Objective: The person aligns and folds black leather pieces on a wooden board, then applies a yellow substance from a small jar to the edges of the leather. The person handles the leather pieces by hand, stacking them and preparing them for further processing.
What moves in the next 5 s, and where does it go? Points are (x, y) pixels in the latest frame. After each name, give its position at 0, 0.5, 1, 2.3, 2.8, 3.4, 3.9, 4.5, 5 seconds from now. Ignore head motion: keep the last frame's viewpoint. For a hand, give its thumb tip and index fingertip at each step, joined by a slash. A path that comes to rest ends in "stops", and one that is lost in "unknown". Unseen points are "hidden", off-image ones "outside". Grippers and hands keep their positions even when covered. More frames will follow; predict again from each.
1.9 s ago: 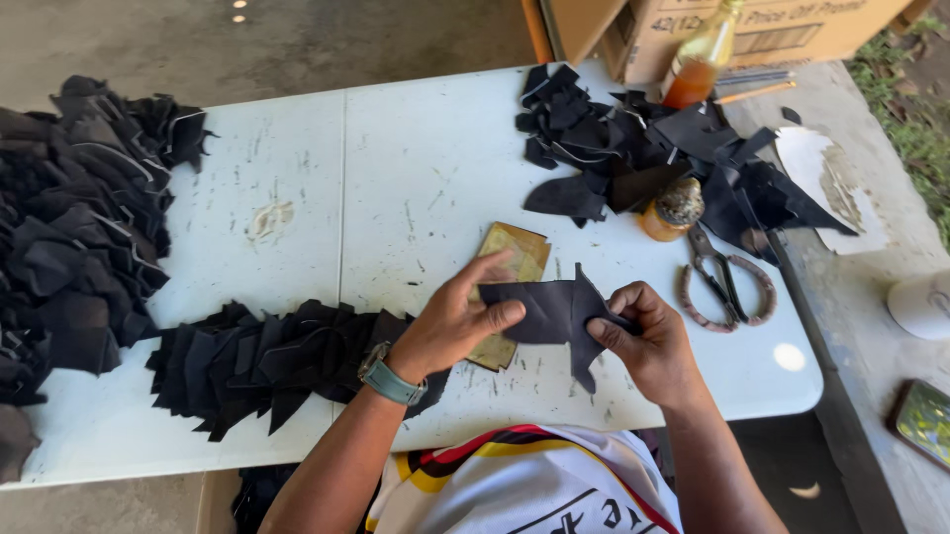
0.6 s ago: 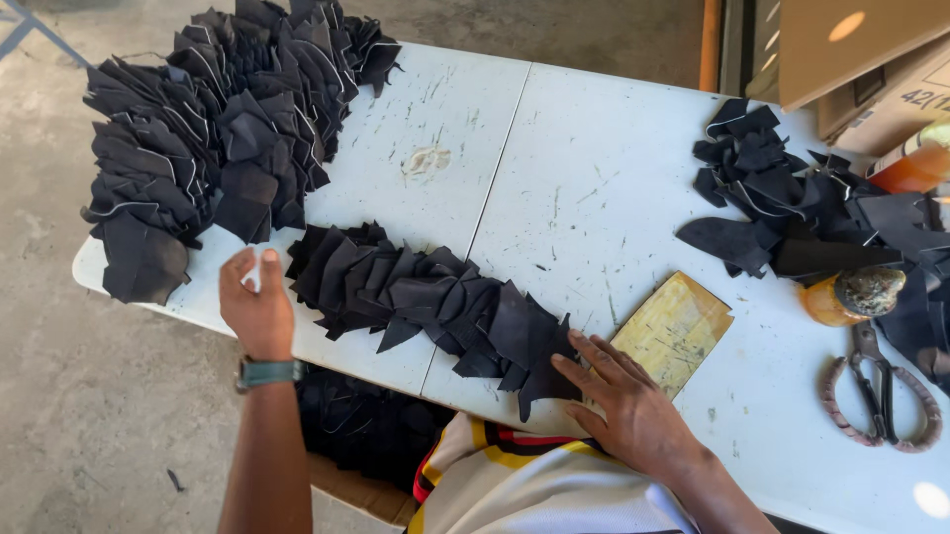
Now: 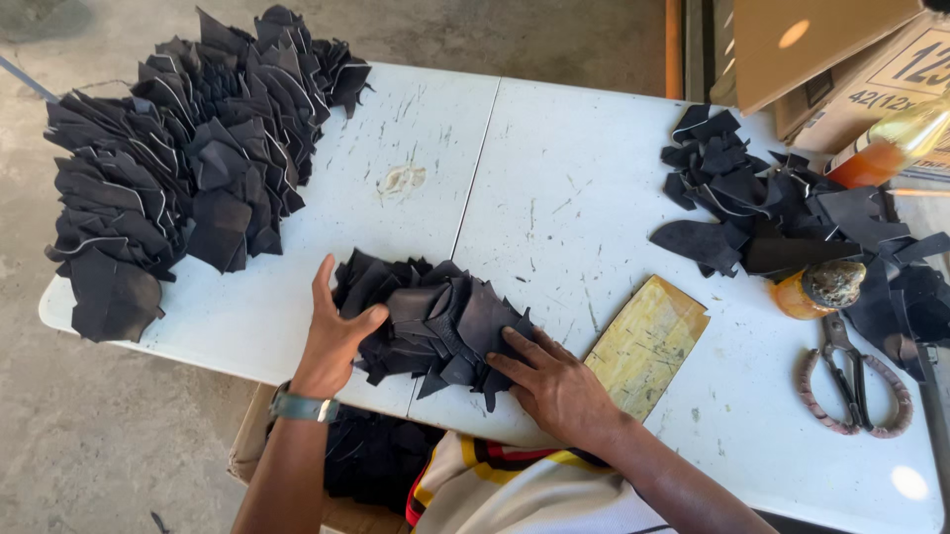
pointed black leather cutout: (491, 329) (534, 292) (554, 250) (625, 162) stops
stack of black leather pieces: (430, 322) (488, 290) (517, 243) (579, 140) stops
yellowish wooden board: (644, 353) (644, 353) (644, 353) (613, 293) (606, 291) (636, 285) stops
small glass jar of yellow glue: (802, 295) (802, 295) (802, 295) (802, 295) (898, 327) (780, 424) (750, 386) (752, 345) (743, 365)
dark crusted jar lid: (833, 282) (833, 282) (833, 282) (833, 282) outside (818, 412) outside (851, 416) (814, 408)
left hand: (386, 309)/(337, 260) (465, 294)/(423, 240) (493, 244)/(467, 186) (588, 357)/(587, 300) (539, 347)/(577, 316) (755, 470)/(754, 412) (743, 451)/(755, 388) (754, 393)/(751, 324) (737, 396)/(759, 342)
right hand: (511, 390)/(491, 355) (541, 366)/(520, 318) (552, 318)/(539, 272) (818, 314)/(925, 285) (844, 330)/(931, 303) (744, 417)/(767, 401) outside (770, 407)/(803, 359) (775, 368)/(774, 370)

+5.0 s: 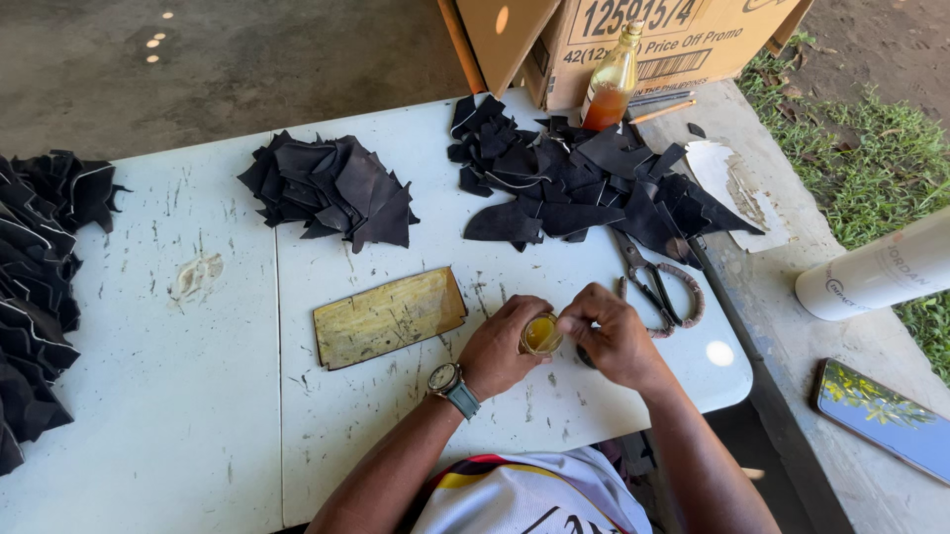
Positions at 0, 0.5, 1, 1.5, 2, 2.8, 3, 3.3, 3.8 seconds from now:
yellowish wooden board: (389, 317) (389, 317) (389, 317) (439, 304) (443, 286) stops
dark crusted jar lid: (588, 353) (588, 353) (601, 352) (610, 341) (581, 363) stops
curved black leather piece: (505, 224) (505, 224) (505, 224) (505, 224) (511, 221) (495, 241) (458, 235) (436, 280) (413, 305)
long tapered black leather piece: (577, 218) (577, 218) (577, 218) (577, 218) (577, 218) (577, 218) (577, 218) (563, 229) (558, 236)
left hand: (550, 361)/(547, 309) (552, 363)/(534, 300) (520, 374)/(477, 285) (481, 342)/(465, 294) (490, 244)/(469, 215) (459, 225)/(457, 229) (437, 241)/(423, 228) (418, 276)/(406, 244) (410, 294)/(412, 273)
right hand: (565, 326)/(565, 328) (640, 339)/(645, 308) (579, 363)/(602, 327) (603, 358)/(627, 318) (575, 404)/(638, 297) (613, 458)/(639, 327) (631, 310)/(656, 267) (580, 250)/(579, 213) (600, 259)/(594, 245)

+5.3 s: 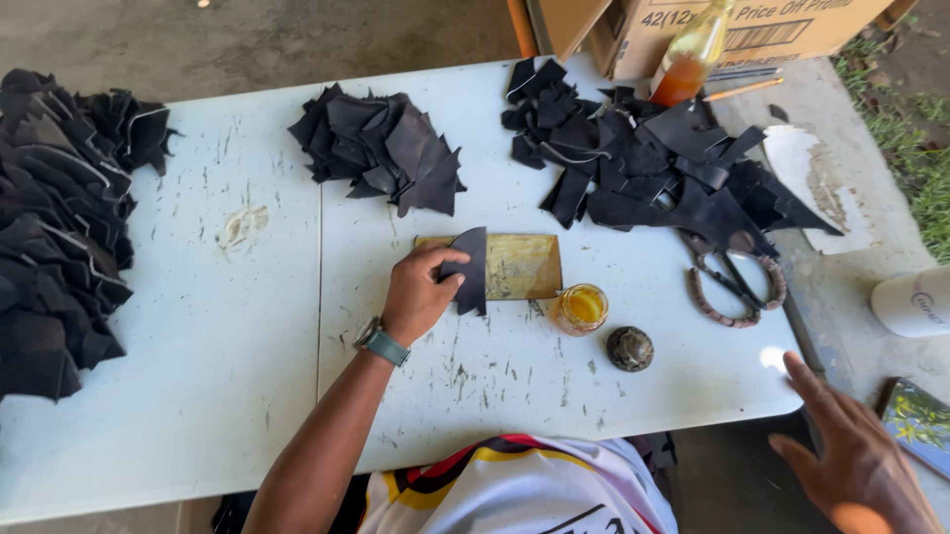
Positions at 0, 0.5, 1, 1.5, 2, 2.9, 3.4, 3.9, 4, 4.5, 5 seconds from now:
curved black leather piece: (468, 268) (497, 277) (489, 288) (533, 344) (539, 344) (532, 332) (536, 301) (498, 275) (497, 279) (515, 285) (520, 276)
left hand: (460, 280)/(462, 257) (500, 282)/(496, 259) (490, 298)/(489, 264) (527, 347)/(531, 293) (530, 346)/(537, 291) (525, 335)/(534, 285) (545, 340)/(534, 274) (512, 323)/(500, 278) (511, 327)/(503, 282) (514, 337)/(511, 280) (527, 328)/(521, 277)
right hand: (754, 419)/(767, 363) (567, 341)/(572, 299) (589, 358)/(588, 310) (596, 408)/(579, 313) (592, 395)/(570, 328) (570, 414)/(549, 349) (593, 421)/(564, 315) (593, 349)/(596, 305) (583, 342)/(587, 300) (609, 367)/(605, 323) (607, 387)/(585, 304)

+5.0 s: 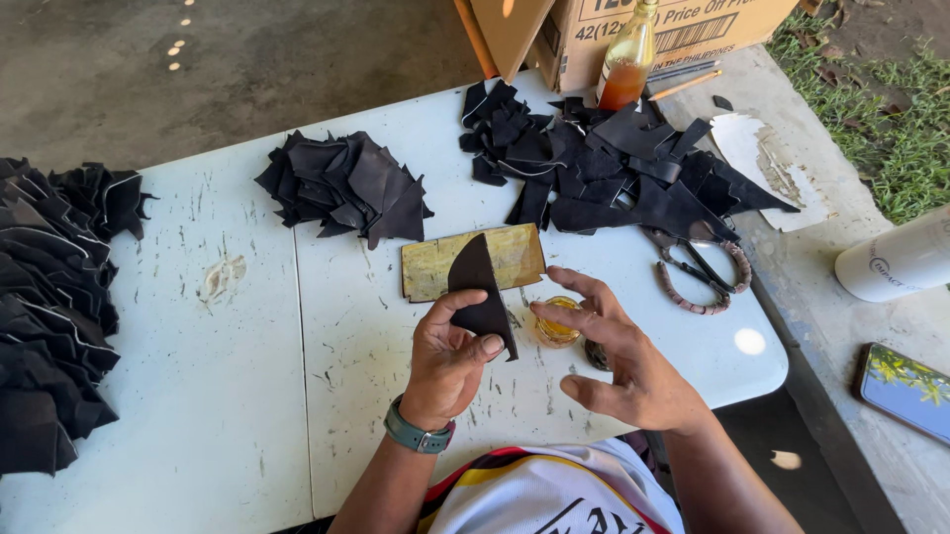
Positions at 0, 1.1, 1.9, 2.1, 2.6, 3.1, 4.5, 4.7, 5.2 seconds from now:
curved black leather piece: (478, 294) (506, 301) (492, 291) (495, 299) (498, 311) (504, 340) (371, 309) stops
long tapered black leather piece: (588, 215) (588, 215) (588, 215) (588, 215) (588, 215) (588, 215) (641, 216) (611, 233) (569, 286)
left hand: (494, 343)/(485, 295) (522, 354)/(515, 304) (501, 343)/(495, 284) (495, 349)/(494, 291) (496, 365)/(498, 306) (494, 388)/(505, 329) (365, 317)/(350, 286) (366, 311)/(353, 284) (364, 315)/(358, 299)
right hand: (570, 392)/(541, 314) (587, 395)/(539, 311) (555, 411)/(527, 367) (546, 397)/(518, 359) (558, 367)/(513, 336) (566, 326)/(548, 267) (624, 226)/(639, 187) (633, 246)/(649, 208) (598, 309)/(615, 255)

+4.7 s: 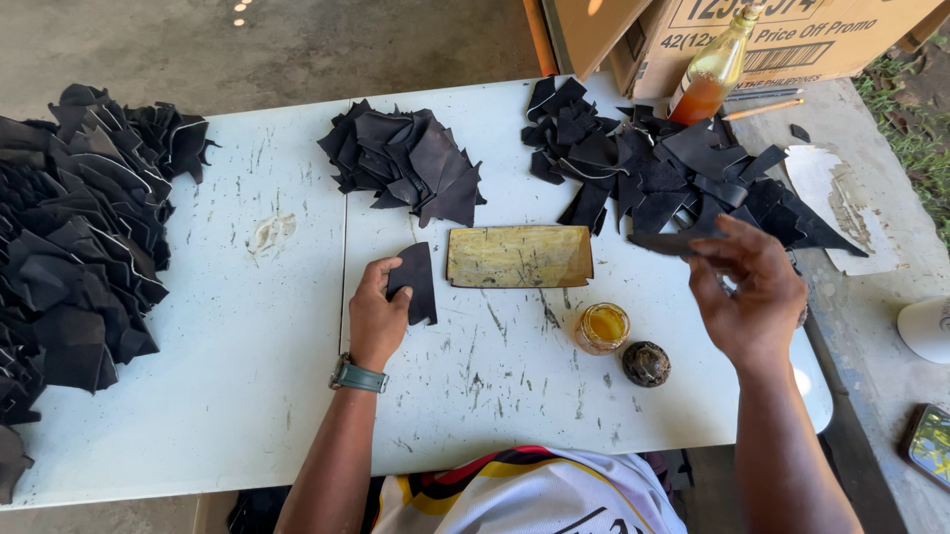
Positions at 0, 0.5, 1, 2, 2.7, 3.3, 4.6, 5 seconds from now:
curved black leather piece: (414, 282) (415, 286) (474, 324) (435, 308) stops
long tapered black leather piece: (675, 242) (628, 289) (628, 295) (604, 306) (628, 386) (588, 394) (523, 297) (572, 354)
left hand: (407, 288)/(398, 260) (404, 292)/(400, 275) (464, 288)/(464, 270) (404, 331)/(431, 325) (546, 358)/(536, 341) (575, 392)/(567, 377) (504, 292)/(504, 271) (554, 338)/(564, 300)
right hand: (695, 258)/(720, 222) (650, 317)/(678, 265) (652, 318)/(688, 258) (634, 313)/(665, 251) (628, 338)/(633, 291) (598, 362)/(594, 322) (625, 403)/(619, 351) (628, 417)/(622, 351)

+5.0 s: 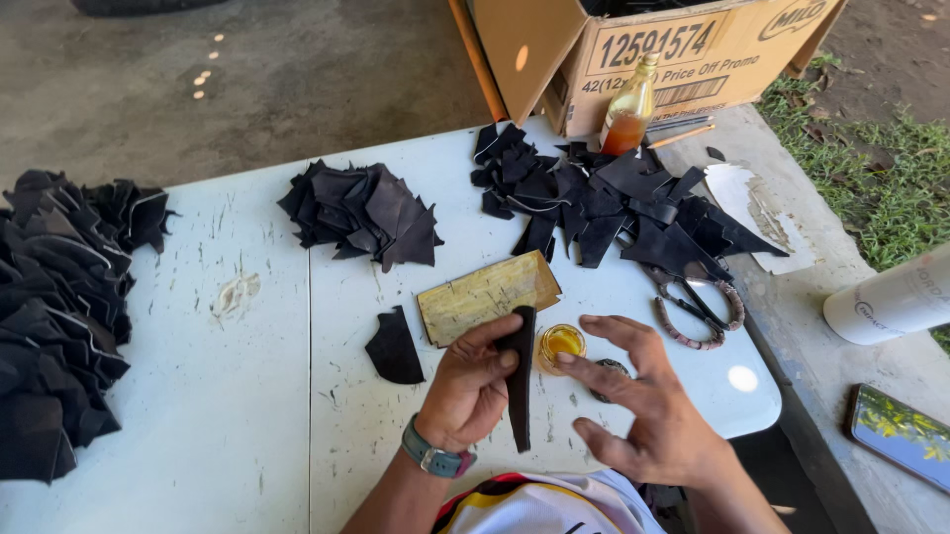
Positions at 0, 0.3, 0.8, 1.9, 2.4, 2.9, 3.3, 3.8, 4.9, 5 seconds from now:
long tapered black leather piece: (520, 372) (529, 382) (520, 377) (485, 344) (483, 340) (481, 331) (488, 333) (494, 328) (497, 349) (501, 350)
left hand: (509, 360)/(515, 323) (521, 369)/(527, 330) (511, 363)/(518, 327) (487, 369)/(479, 332) (485, 377)/(482, 334) (483, 376)/(480, 331) (496, 379)/(491, 332) (507, 380)/(504, 328) (495, 383)/(499, 339) (497, 384)/(501, 341)
right hand: (580, 427)/(564, 364) (571, 394)/(560, 328) (563, 435)/(543, 381) (571, 360)/(568, 342) (575, 376)/(562, 338) (576, 386)/(563, 335) (572, 421)/(561, 362) (563, 423)/(524, 345) (541, 434)/(529, 373) (537, 419)/(529, 355)

